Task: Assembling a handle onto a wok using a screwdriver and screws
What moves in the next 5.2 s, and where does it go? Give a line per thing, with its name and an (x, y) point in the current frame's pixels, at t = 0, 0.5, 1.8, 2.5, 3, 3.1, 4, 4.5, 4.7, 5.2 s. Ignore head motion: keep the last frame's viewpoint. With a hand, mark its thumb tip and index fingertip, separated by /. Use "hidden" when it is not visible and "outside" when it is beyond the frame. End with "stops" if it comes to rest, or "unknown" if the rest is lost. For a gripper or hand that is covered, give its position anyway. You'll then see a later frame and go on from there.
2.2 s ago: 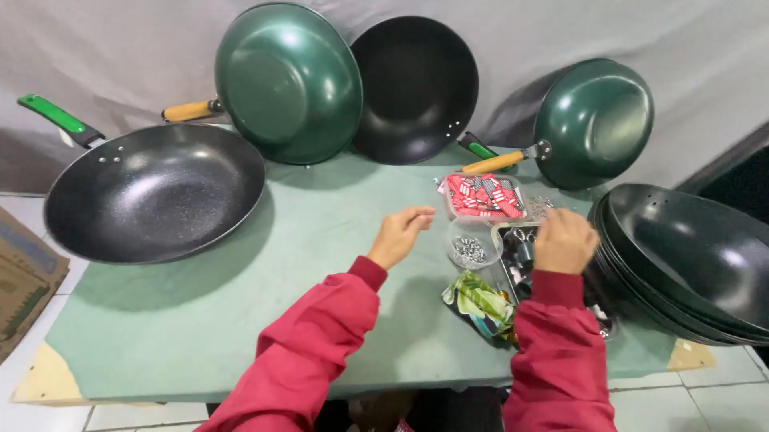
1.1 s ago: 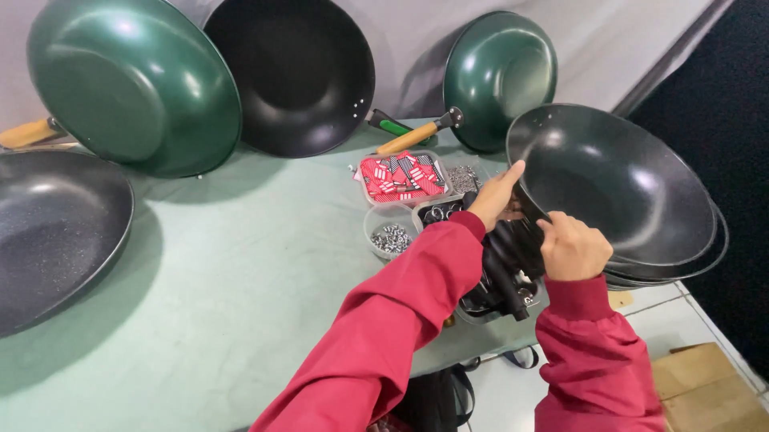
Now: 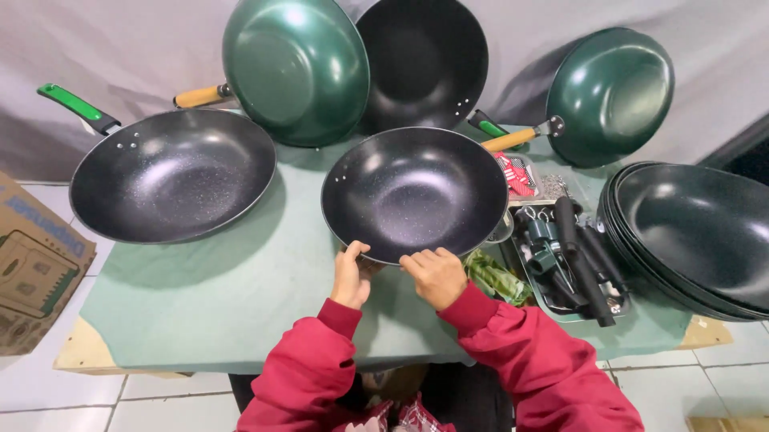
green wok with dark interior: (415, 196) (415, 201) (403, 152) (375, 191) (376, 207) (377, 207) (373, 197) stops
left hand: (369, 249)/(363, 239) (362, 225)/(334, 212) (322, 177)/(331, 195) (292, 202)/(308, 202) (297, 221)/(318, 222) (297, 219)/(318, 221) (306, 212)/(328, 207) (369, 249)/(380, 239) stops
right hand: (404, 262)/(405, 264) (405, 264)/(403, 259) (425, 236)/(455, 206) (428, 243)/(443, 217) (415, 252)/(426, 226) (409, 260)/(422, 229) (413, 257)/(415, 252) (405, 257)/(409, 260) (404, 254)/(406, 256) (520, 248)/(505, 246)

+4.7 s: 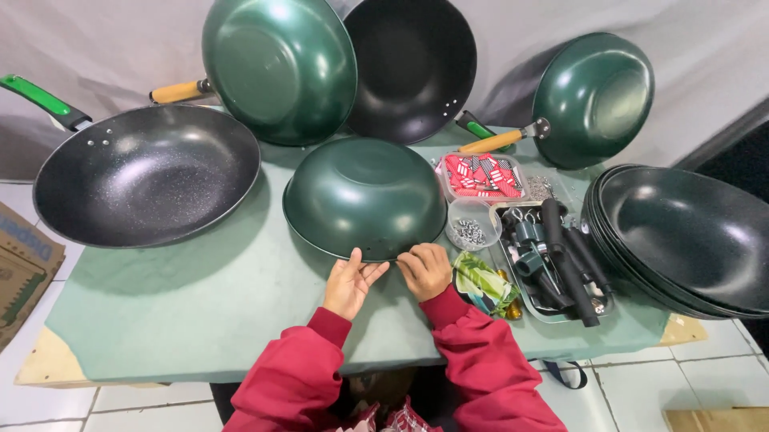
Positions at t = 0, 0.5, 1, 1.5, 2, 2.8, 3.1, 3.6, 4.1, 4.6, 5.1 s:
black cylindrical handle grip: (578, 294) (578, 294) (588, 262) (588, 260) (592, 264) (572, 230) (575, 244) stops
black cylindrical handle grip: (552, 226) (552, 226) (552, 226) (552, 226) (552, 226) (552, 226) (552, 226) (552, 226) (552, 226) (553, 205) (540, 190)
green handle caps with hooked rods: (527, 246) (527, 246) (527, 246) (527, 246) (527, 246) (527, 246) (527, 246) (527, 246) (527, 246) (535, 233) (540, 231)
right hand: (398, 256)/(400, 257) (514, 247)/(499, 245) (603, 284)/(610, 276) (603, 283)/(609, 274) (585, 277)/(604, 266) (568, 242)/(575, 235) (544, 298)/(557, 280) (559, 290)/(576, 269) (550, 293)/(563, 280) (524, 253)/(529, 240) (544, 272)/(548, 264)

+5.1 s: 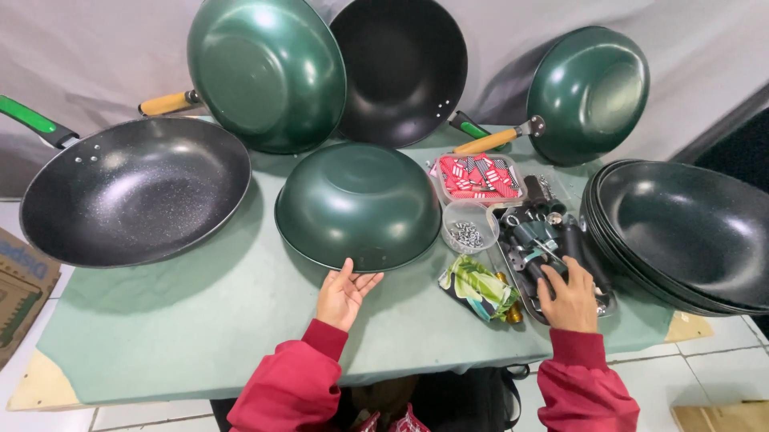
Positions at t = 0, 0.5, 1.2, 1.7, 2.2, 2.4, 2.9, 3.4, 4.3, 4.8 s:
green wok with dark interior: (358, 208) (359, 209) (357, 209) (359, 208) (358, 205) (357, 206) (353, 196) (351, 188) (358, 182) (359, 183)
dark handle with metal bracket: hidden (521, 262) (534, 263) (540, 273) (527, 259) (483, 257) (425, 253) (403, 259) (391, 281) (379, 287)
black cylindrical handle grip: (573, 246) (580, 249) (576, 242) (561, 264) stops
left hand: (349, 262)/(358, 252) (351, 262)/(360, 254) (349, 264)/(358, 255) (349, 261)/(355, 272) (350, 257)/(362, 264) (349, 257)/(354, 271) (350, 240)/(369, 249) (350, 227)/(373, 229) (350, 213)/(373, 222) (362, 221)/(376, 226)
right hand: (541, 276)/(545, 267) (531, 270)/(548, 270) (544, 268)/(554, 266) (551, 280)/(558, 280) (553, 288)/(542, 262) (500, 289)/(496, 259) (437, 283)/(441, 272) (405, 303)/(419, 290) (382, 332)/(392, 297) (363, 338)/(375, 303)

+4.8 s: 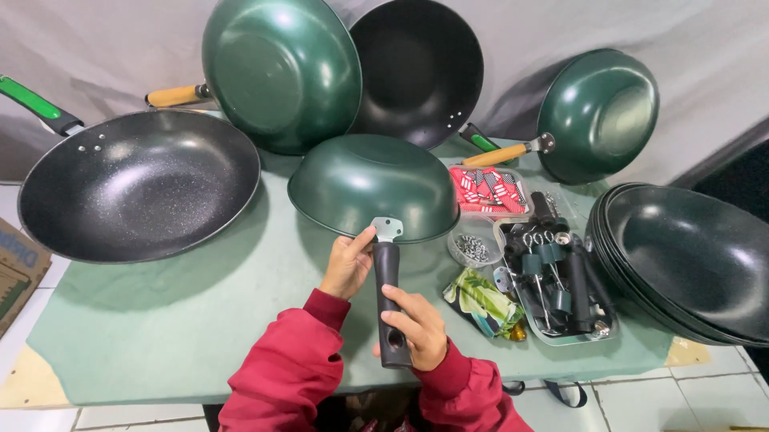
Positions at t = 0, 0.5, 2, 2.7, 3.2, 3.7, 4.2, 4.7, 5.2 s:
dark handle with metal bracket: (389, 298) (384, 301) (390, 309) (388, 308) (385, 307) (383, 306) (379, 305) (374, 302) (374, 297)
left hand: (375, 229)/(388, 234) (376, 232)/(385, 236) (377, 242)/(379, 244) (374, 246)/(376, 246) (374, 244)/(375, 247) (378, 239)/(378, 247) (378, 238)/(378, 237) (376, 236)/(368, 249) (377, 233)/(367, 247)
right hand: (373, 350)/(387, 315) (368, 351)/(380, 316) (359, 298)/(373, 269) (363, 300)/(381, 255) (363, 293)/(378, 252) (393, 277)/(395, 253) (481, 239)/(473, 234) (474, 235)/(472, 235) (474, 225)/(479, 223)

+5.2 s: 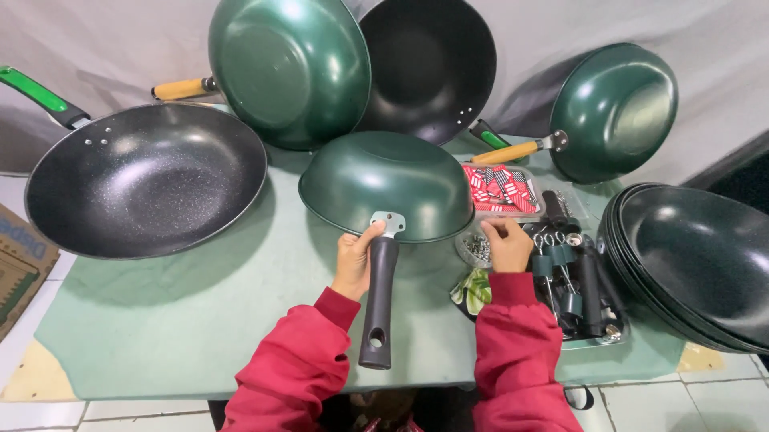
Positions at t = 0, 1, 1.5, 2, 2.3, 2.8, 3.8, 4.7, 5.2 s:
small silver screw: (484, 224) hidden hidden (393, 230) (392, 227) (397, 228) (395, 231) hidden hidden
small silver nut: hidden hidden hidden hidden hidden hidden (411, 219) (385, 233) (387, 232)
right hand: (482, 223)/(488, 221) (377, 220)/(384, 215) (369, 235)/(371, 231) (376, 241)/(377, 239) (410, 266)/(399, 266) (482, 239)/(478, 239) (411, 222)/(409, 208) (388, 228)/(384, 224) (392, 228)/(383, 225)

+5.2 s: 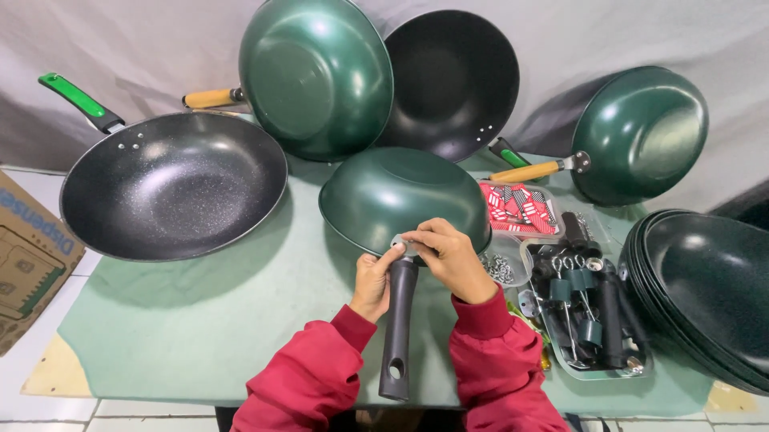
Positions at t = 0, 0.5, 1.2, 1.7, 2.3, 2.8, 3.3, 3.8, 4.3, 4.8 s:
right hand: (415, 242)/(407, 239) (411, 242)/(408, 234) (416, 239)/(411, 239) (425, 237)/(411, 238) (437, 237)/(416, 240) (435, 239)/(414, 239) (435, 238)/(416, 240) (435, 236)/(415, 235) (417, 237)/(411, 238) (413, 239)/(411, 240)

